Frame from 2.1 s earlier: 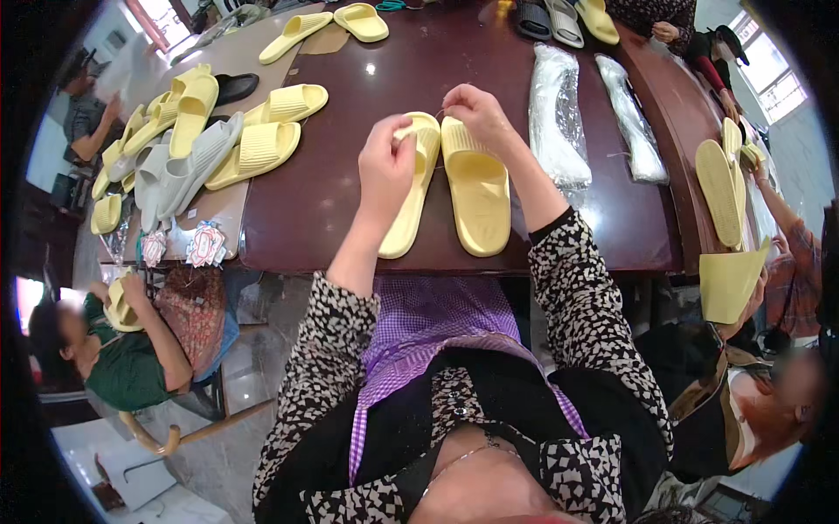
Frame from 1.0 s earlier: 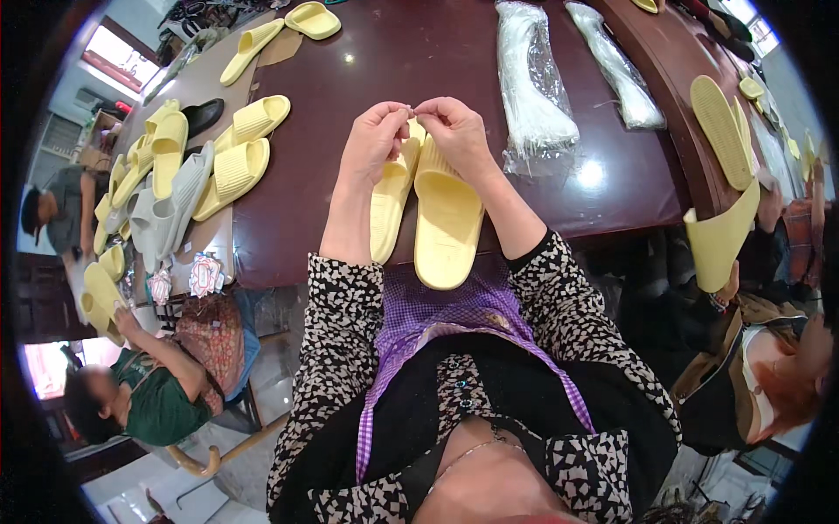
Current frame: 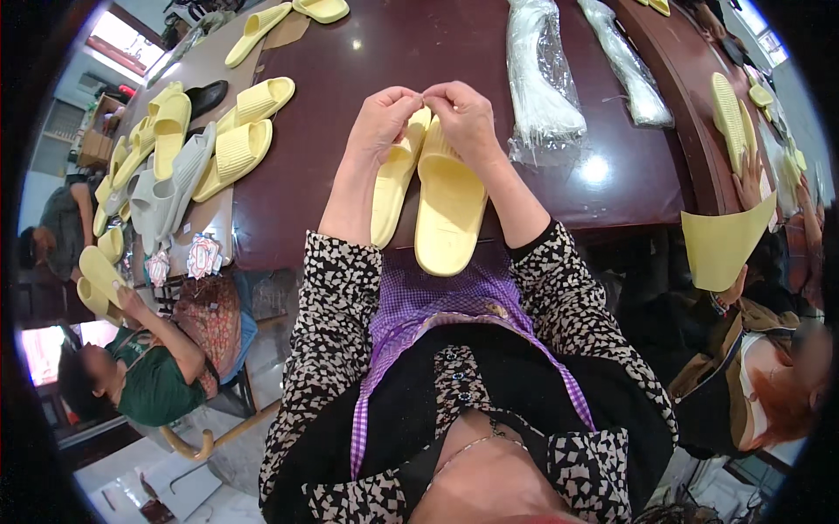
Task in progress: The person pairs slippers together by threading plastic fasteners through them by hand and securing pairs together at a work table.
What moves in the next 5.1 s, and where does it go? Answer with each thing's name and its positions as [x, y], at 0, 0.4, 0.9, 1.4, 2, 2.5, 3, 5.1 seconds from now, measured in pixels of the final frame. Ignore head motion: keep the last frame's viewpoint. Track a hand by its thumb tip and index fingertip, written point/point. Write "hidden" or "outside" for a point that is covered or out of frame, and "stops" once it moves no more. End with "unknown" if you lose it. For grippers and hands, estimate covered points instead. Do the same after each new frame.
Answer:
yellow slipper: [396, 183] [396, 183] [395, 173] [396, 174] [398, 174] [396, 177] [404, 164] [693, 103]
yellow slipper: [450, 199] [450, 199] [456, 182] [454, 182] [457, 183] [460, 183] [466, 179] [723, 144]
yellow slipper with sticker: [233, 157] [233, 157] [232, 160] [314, 143] [312, 143] [300, 118] [323, 96] [595, 77]
light grey slipper: [193, 162] [193, 162] [193, 162] [193, 162] [193, 162] [193, 162] [193, 162] [218, 157]
left hand: [419, 102]/[422, 102] [335, 156]/[327, 146] [240, 164]/[223, 156] [345, 130]/[336, 113] [331, 155]/[317, 140] [267, 141]/[278, 120] [309, 123]/[306, 109] [229, 156]/[227, 148]
right hand: [432, 99]/[430, 93] [434, 199]/[420, 172] [421, 166]/[425, 156] [424, 163]/[423, 152] [424, 163]/[423, 155] [421, 164]/[419, 155] [434, 154]/[432, 146] [569, 170]/[569, 156]

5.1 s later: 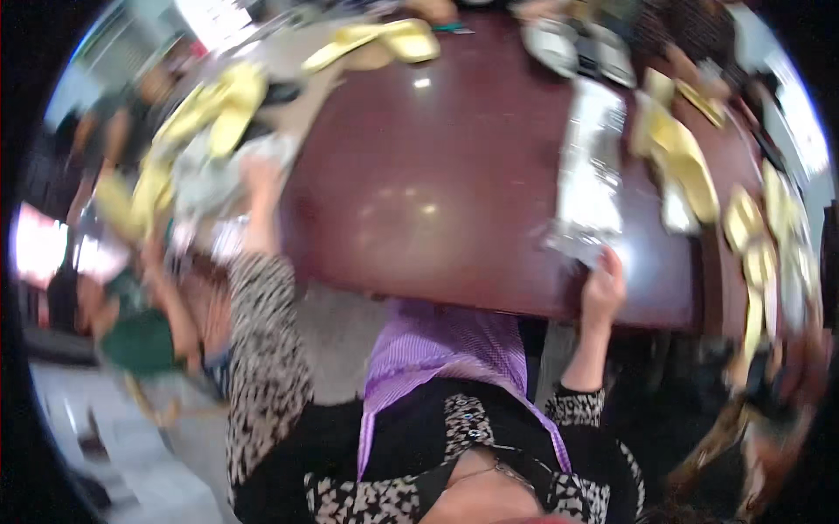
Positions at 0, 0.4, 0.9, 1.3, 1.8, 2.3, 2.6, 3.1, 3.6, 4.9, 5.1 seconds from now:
light grey slipper: [236, 168] [237, 177] [365, 93] [443, 161] [441, 171] [357, 154] [391, 193] [384, 189] stops
light grey slipper: [266, 152] [260, 161] [421, 113] [467, 210] [454, 257] [448, 254] [482, 171] stops
thin plastic fastener: hidden hidden hidden hidden hidden hidden hidden hidden [540, 238] [481, 269] [366, 292]
left hand: [277, 155]/[277, 146] [239, 166]/[231, 163] [377, 128]/[372, 106] [421, 185]/[412, 160] [414, 148]/[408, 118] [328, 131]/[329, 105] [363, 173]/[357, 142] [485, 234]/[492, 221] [527, 243]/[536, 235] [410, 307]/[406, 301] [290, 294]/[294, 286]
right hand: [605, 259]/[607, 245] [605, 254]/[607, 247] [603, 258]/[603, 245] [522, 219]/[518, 200] [440, 244]/[444, 230] [535, 244]/[512, 249] [519, 139]/[502, 137] [541, 233]/[548, 228] [544, 244]/[549, 236] [552, 213]/[541, 193] [552, 209]/[541, 191]

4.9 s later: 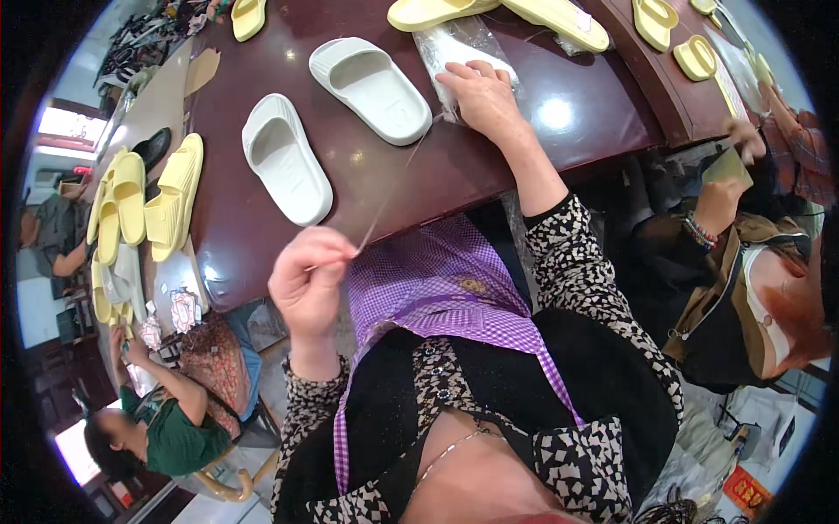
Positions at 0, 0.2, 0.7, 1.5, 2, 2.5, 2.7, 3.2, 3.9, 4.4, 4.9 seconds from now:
light grey slipper: [287, 159] [287, 159] [287, 159] [287, 159] [287, 159] [287, 159] [287, 159] [304, 169] [304, 171] [308, 170] [324, 205]
light grey slipper: [370, 90] [370, 90] [370, 90] [370, 90] [370, 90] [370, 90] [358, 91] [348, 128] [384, 176] stops
thin plastic fastener: [396, 186] [297, 276] [346, 273] outside outside [380, 173] [340, 138] [329, 140] [324, 136] [333, 122] [357, 174]
left hand: [345, 265]/[338, 262] [232, 324]/[233, 313] [244, 241]/[244, 235] [366, 216]/[371, 196] [334, 218]/[334, 211] [329, 195]/[327, 193] [303, 157]/[302, 156] [315, 146]/[316, 145] [316, 148]/[316, 145] [317, 145]/[316, 142] [338, 187]/[340, 183]
right hand: [460, 91]/[439, 77] [458, 87]/[438, 75] [365, 160]/[347, 147] [393, 37]/[384, 41] outside [407, 90]/[413, 92] [376, 79]/[383, 77] [338, 122]/[330, 113] [342, 50]/[342, 46] [328, 68]/[346, 57] [304, 110]/[308, 104]

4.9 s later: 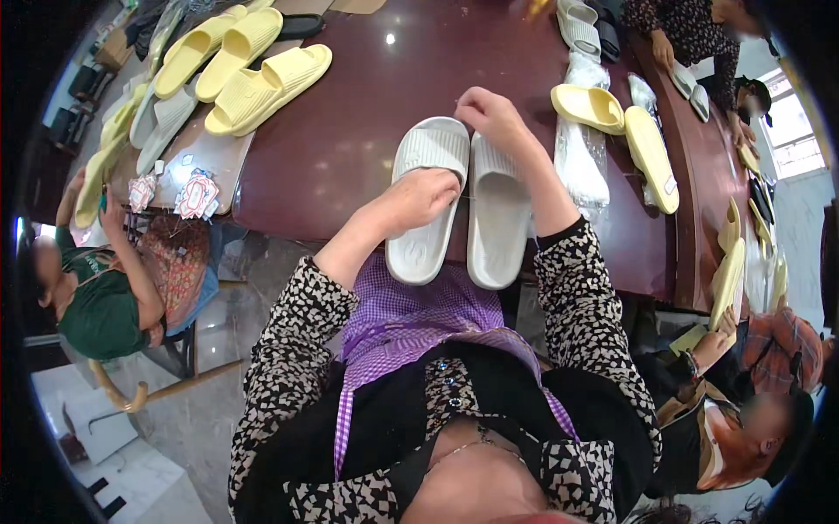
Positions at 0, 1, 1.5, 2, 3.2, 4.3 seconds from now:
thin plastic fastener: [467, 194] [458, 206] [461, 186] [460, 187] [474, 107] [469, 118]
left hand: [450, 194]/[451, 192] [437, 209]/[436, 206] [436, 185]/[434, 185] [441, 184]/[439, 182] [466, 109]/[469, 110] [464, 116]/[467, 122]
right hand: [459, 113]/[461, 110] [450, 130]/[452, 126] [445, 128]/[444, 124] [445, 128]/[440, 121] [485, 109]/[484, 103] [477, 121]/[475, 116]

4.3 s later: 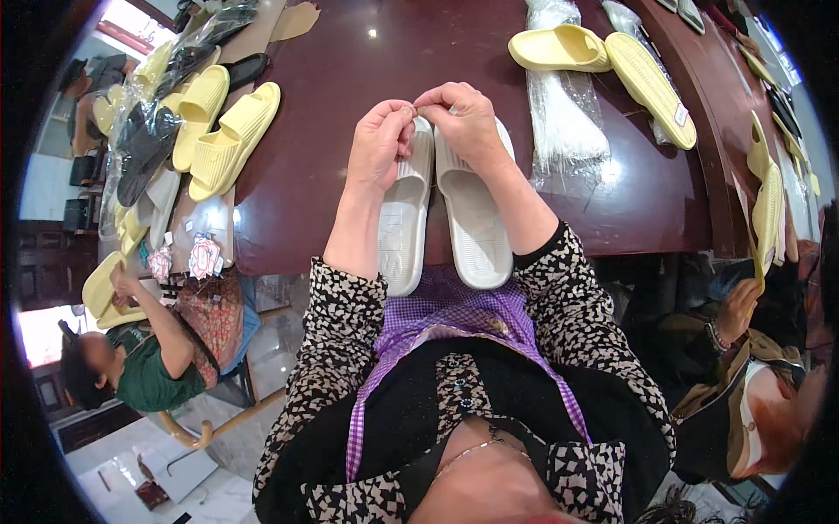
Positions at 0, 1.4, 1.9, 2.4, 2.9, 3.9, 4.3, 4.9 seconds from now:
light grey slipper: [405, 210] [405, 210] [404, 188] [676, 70] [698, 102] [698, 102] hidden hidden
light grey slipper: [475, 207] [475, 207] [480, 192] [735, 110] [746, 188] [746, 188] hidden hidden
yellow slipper: [220, 160] [199, 181] [301, 116] [327, 121] [373, 136] [370, 172] [383, 179] [383, 179]
yellow slipper: [249, 122] [230, 131] [363, 102] [388, 119] [457, 137] [471, 161] [450, 175] [450, 175]
left hand: [408, 108]/[413, 113] [232, 123]/[226, 121] [339, 119]/[339, 109] [358, 130]/[357, 114] [411, 172]/[408, 146] [354, 163]/[345, 109] [421, 181]/[418, 154] [539, 213]/[548, 205]
right hand: [425, 108]/[422, 103] [461, 209]/[450, 189] [429, 187]/[437, 171] [714, 76]/[713, 78] [495, 151]/[490, 138] [533, 76]/[535, 61] [562, 172]/[574, 175] [555, 239]/[558, 247]

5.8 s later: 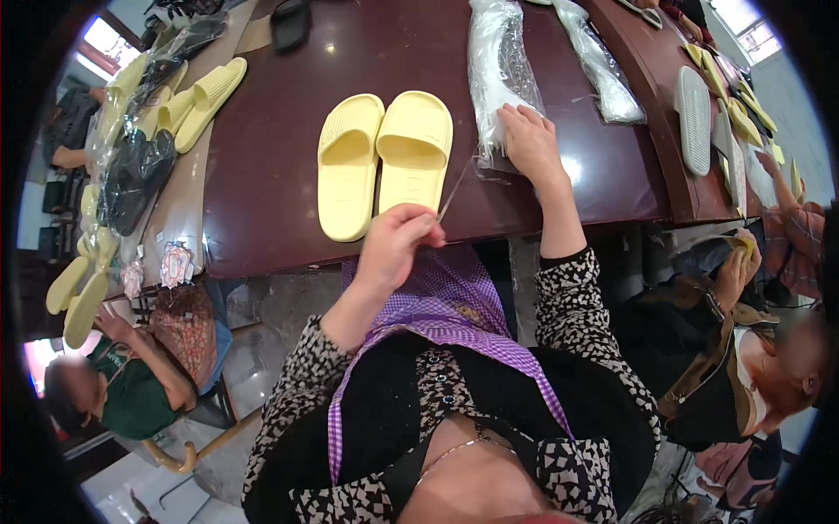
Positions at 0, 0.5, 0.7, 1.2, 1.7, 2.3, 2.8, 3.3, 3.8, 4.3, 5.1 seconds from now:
thin plastic fastener: [454, 194] [473, 209] [475, 210] [456, 230] [281, 222] [422, 199] [418, 260] [379, 180] [381, 161] [390, 154] [387, 146]
left hand: [427, 216]/[435, 216] [449, 228]/[459, 227] [451, 222]/[460, 220] [425, 243]/[430, 240] [318, 261]/[327, 258] [371, 236]/[374, 230] [381, 261]/[386, 253] [371, 177]/[372, 177] [374, 158]/[372, 160] [378, 157]/[377, 154] [377, 154]/[377, 151]
right hand: [510, 126]/[503, 111] [514, 105]/[502, 90] [495, 96]/[491, 77] [481, 82]/[489, 66] [479, 64]/[484, 51] [462, 170]/[449, 161] [439, 210]/[438, 206] [426, 165]/[411, 151] [446, 93]/[453, 94] [442, 99]/[454, 96] [392, 82]/[391, 78]

